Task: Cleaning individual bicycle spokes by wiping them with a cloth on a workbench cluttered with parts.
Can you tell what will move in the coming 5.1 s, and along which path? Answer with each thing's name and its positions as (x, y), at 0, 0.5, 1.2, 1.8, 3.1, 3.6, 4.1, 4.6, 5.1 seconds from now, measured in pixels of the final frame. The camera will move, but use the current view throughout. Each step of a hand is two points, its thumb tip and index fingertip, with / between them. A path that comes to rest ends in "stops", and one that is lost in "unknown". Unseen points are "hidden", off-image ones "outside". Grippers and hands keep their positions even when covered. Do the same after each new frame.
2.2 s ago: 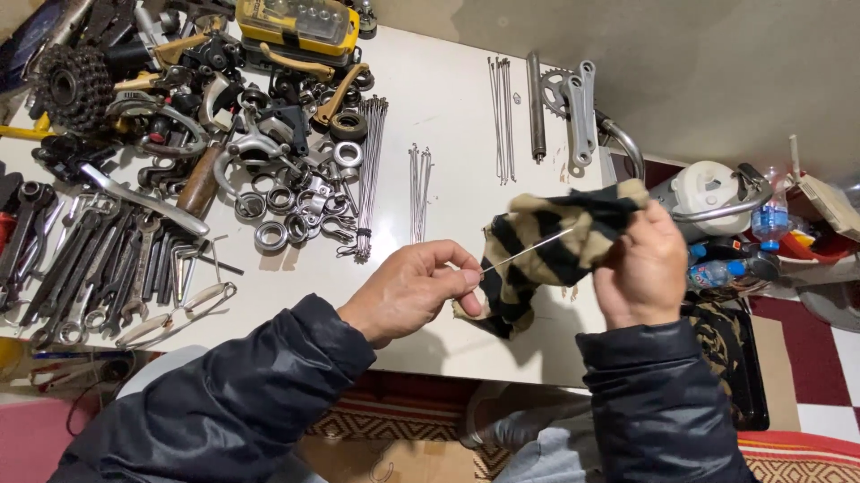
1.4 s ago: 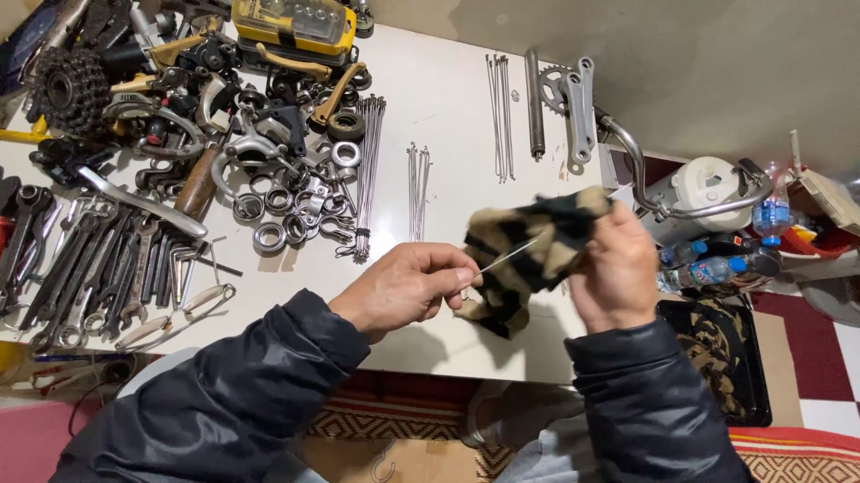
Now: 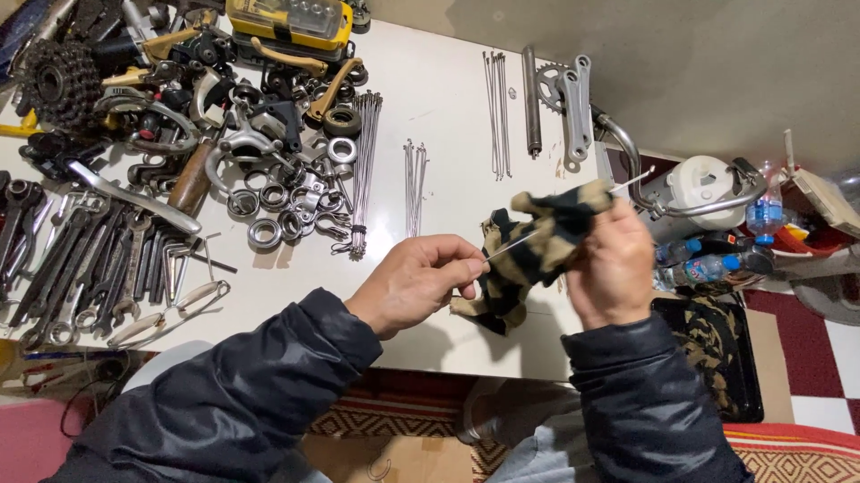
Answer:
black and tan striped cloth: (537, 247) (544, 245) (505, 266) (501, 264) (537, 246) (497, 265) (553, 247) (508, 265) (553, 246)
left hand: (478, 265)/(487, 270) (467, 272)/(485, 276) (481, 257)/(484, 248) (476, 257)/(485, 253) (466, 272)/(478, 276) (475, 263)/(487, 272) (470, 278)/(485, 291) (480, 262)/(489, 262) (473, 282)/(482, 286)
right hand: (595, 196)/(579, 192) (612, 189)/(599, 189) (525, 215)/(521, 216) (508, 214)/(503, 224) (600, 197)/(596, 190) (505, 225)/(505, 230) (616, 185)/(608, 192) (521, 212)/(522, 218) (623, 190)/(621, 198)

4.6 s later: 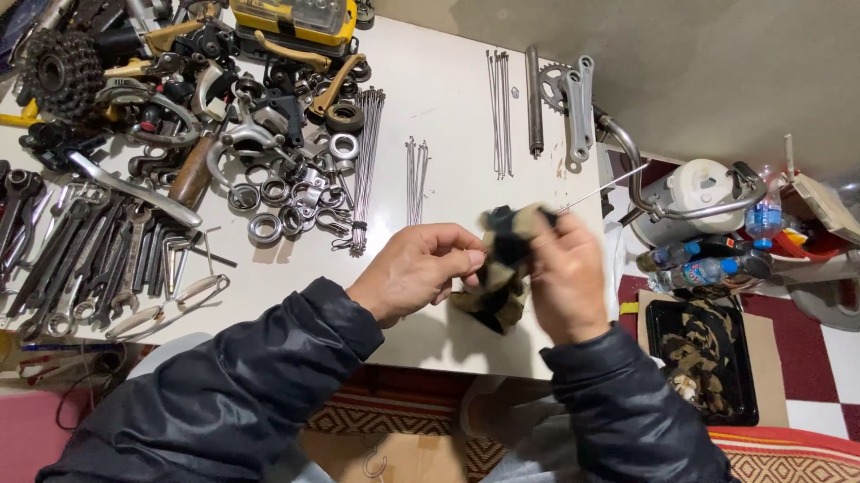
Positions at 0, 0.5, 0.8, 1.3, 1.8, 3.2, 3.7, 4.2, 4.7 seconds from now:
silver bicycle spoke: (556, 213) (555, 232) (547, 222) (544, 226) (551, 214) (557, 234) (551, 210) (552, 233) (542, 215)
black and tan striped cloth: (505, 262) (551, 244) (520, 252) (531, 242) (514, 253) (553, 243) (497, 263) (552, 242) (501, 262)
left hand: (477, 258)/(487, 258) (470, 278)/(479, 282) (479, 266)/(490, 269) (467, 267)/(482, 271) (479, 262)/(490, 261) (477, 276)/(489, 282) (478, 259)/(493, 257) (483, 277)/(486, 289) (474, 262)/(488, 261)
right hand: (520, 209)/(520, 214) (620, 189)/(619, 197) (557, 196)/(553, 207) (594, 188)/(586, 196) (548, 198)/(538, 206) (604, 191)/(602, 190) (513, 220)/(511, 229) (614, 189)/(606, 190) (517, 213)/(520, 227)

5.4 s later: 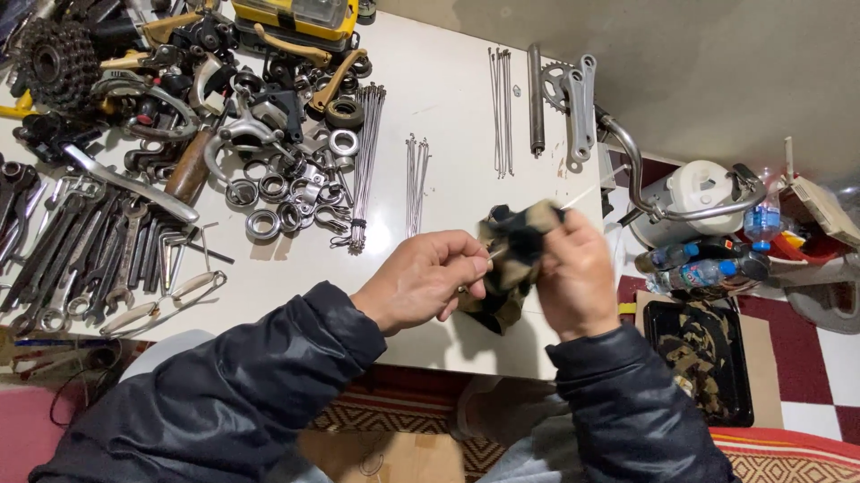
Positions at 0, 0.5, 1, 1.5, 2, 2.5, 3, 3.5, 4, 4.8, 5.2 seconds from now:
silver bicycle spoke: (551, 217) (564, 235) (551, 213) (559, 238) (547, 226) (554, 225) (561, 237) (546, 220) (554, 235) (545, 228) (546, 215)
black and tan striped cloth: (512, 260) (556, 242) (500, 263) (552, 243) (519, 254) (520, 255) (554, 241) (509, 262) (553, 239) (531, 243) (513, 252)
left hand: (482, 264)/(491, 269) (481, 279)/(493, 292) (483, 263)/(488, 261) (485, 279)/(493, 284) (476, 267)/(487, 274) (484, 267)/(493, 272) (484, 279)/(497, 290) (480, 266)/(489, 269) (481, 274)/(490, 281) (476, 268)/(491, 274) (483, 259)/(497, 261)
right hand: (539, 211)/(530, 216) (628, 194)/(621, 189) (513, 228)/(511, 232) (609, 192)/(601, 193) (569, 204)/(557, 198) (555, 205)/(547, 205) (627, 188)/(620, 193) (532, 214)/(529, 219) (627, 189)/(618, 193) (588, 187)/(577, 187) (541, 200)/(534, 204)

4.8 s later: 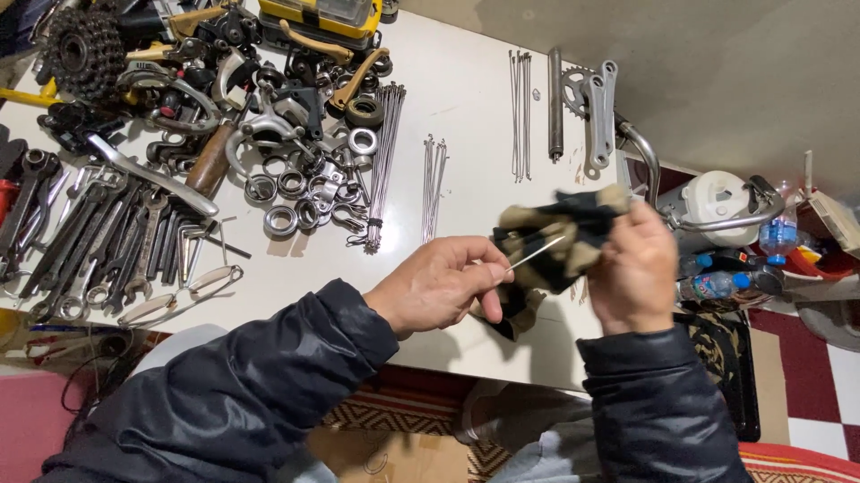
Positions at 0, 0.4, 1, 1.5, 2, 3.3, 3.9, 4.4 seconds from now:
silver bicycle spoke: (570, 235) (571, 222) (564, 234) (573, 232) (571, 232) (571, 242) (567, 231) (562, 214)
black and tan striped cloth: (554, 250) (536, 258) (552, 255) (564, 247) (575, 252) (558, 265) (562, 261) (563, 255)
left hand: (498, 272)/(512, 279) (505, 264)/(519, 266) (493, 269)/(502, 271) (490, 274)/(501, 279) (479, 271)/(492, 273) (474, 274)/(487, 274) (480, 272)/(489, 279) (481, 261)/(491, 263)
right hand: (616, 195)/(604, 195) (568, 207)/(559, 210) (613, 213)/(614, 225) (638, 186)/(633, 203) (661, 197)/(664, 209) (608, 214)/(608, 232) (610, 217)/(605, 217) (615, 216)/(612, 195)

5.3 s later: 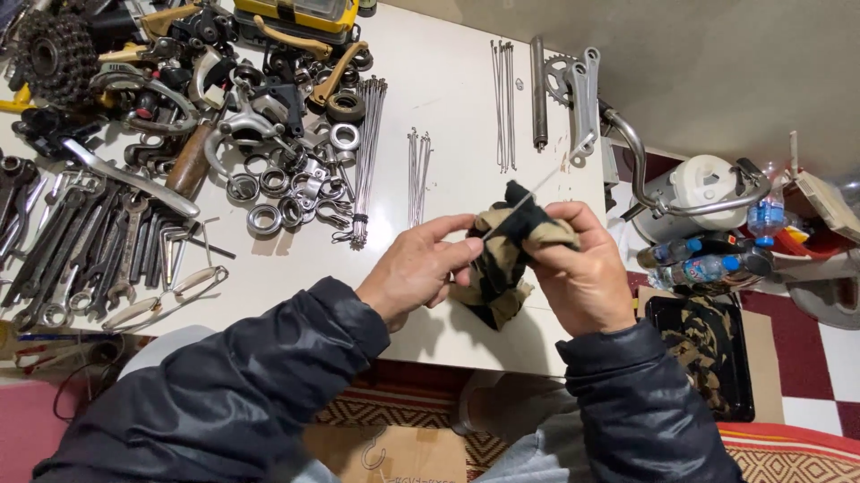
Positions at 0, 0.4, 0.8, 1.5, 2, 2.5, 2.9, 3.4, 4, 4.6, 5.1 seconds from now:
silver bicycle spoke: (535, 189) (538, 175) (539, 146) (550, 195) (554, 213) (558, 224) (559, 191) (574, 229) (566, 205) (550, 202) (559, 227)
black and tan striped cloth: (509, 250) (522, 251) (498, 259) (500, 246) (532, 226) (571, 220) (494, 250) (577, 226) (523, 245) (501, 248) (556, 232)
left hand: (475, 242)/(477, 228) (476, 231)/(487, 236) (475, 213)/(487, 217) (482, 247)/(490, 243) (480, 259)/(491, 258) (467, 264)/(476, 264) (475, 248)/(490, 248) (483, 273)/(497, 282) (481, 257)/(495, 263) (477, 255)/(485, 252) (479, 279)/(482, 266)
right hand: (528, 248)/(545, 214) (548, 245)/(569, 207) (520, 276)/(517, 266) (512, 215)/(519, 226) (588, 178)/(564, 188) (646, 176)/(624, 173) (505, 221)/(496, 235) (661, 168)/(644, 161) (556, 201)/(545, 203) (520, 209)/(506, 213) (629, 179)/(616, 170)

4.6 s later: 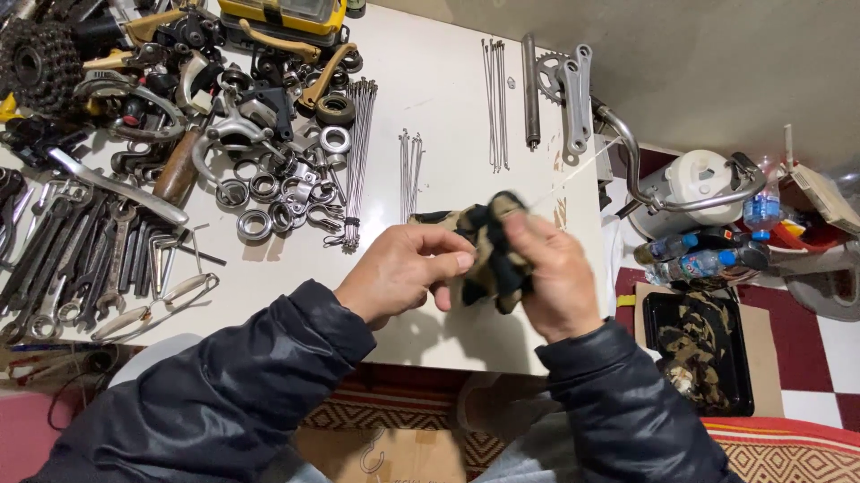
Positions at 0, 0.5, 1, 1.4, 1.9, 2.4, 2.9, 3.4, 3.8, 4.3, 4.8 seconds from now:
silver bicycle spoke: (539, 203) (549, 227) (543, 205) (549, 226) (552, 217) (537, 201) (549, 231) (537, 219) (539, 216) (550, 229) (525, 209)
black and tan striped cloth: (490, 250) (547, 232) (496, 248) (547, 231) (527, 242) (486, 254) (539, 237) (515, 246) (514, 244) (539, 235) (490, 255)
left hand: (467, 258)/(475, 254) (470, 281)/(473, 268) (468, 264)/(468, 255) (469, 276)/(470, 269) (471, 271)/(480, 276) (467, 265)/(467, 260) (475, 288)/(474, 285) (471, 275)/(484, 282) (471, 277)/(483, 284) (476, 295)/(472, 290) (468, 281)/(458, 274)
right hand: (509, 210)/(495, 214) (619, 177)/(605, 169) (521, 203)/(518, 211) (621, 177)/(601, 178) (562, 186)/(551, 187) (491, 225)/(494, 241) (609, 186)/(594, 183) (551, 197)/(545, 202) (543, 194)/(537, 207) (610, 175)/(596, 179) (493, 218)/(497, 228)

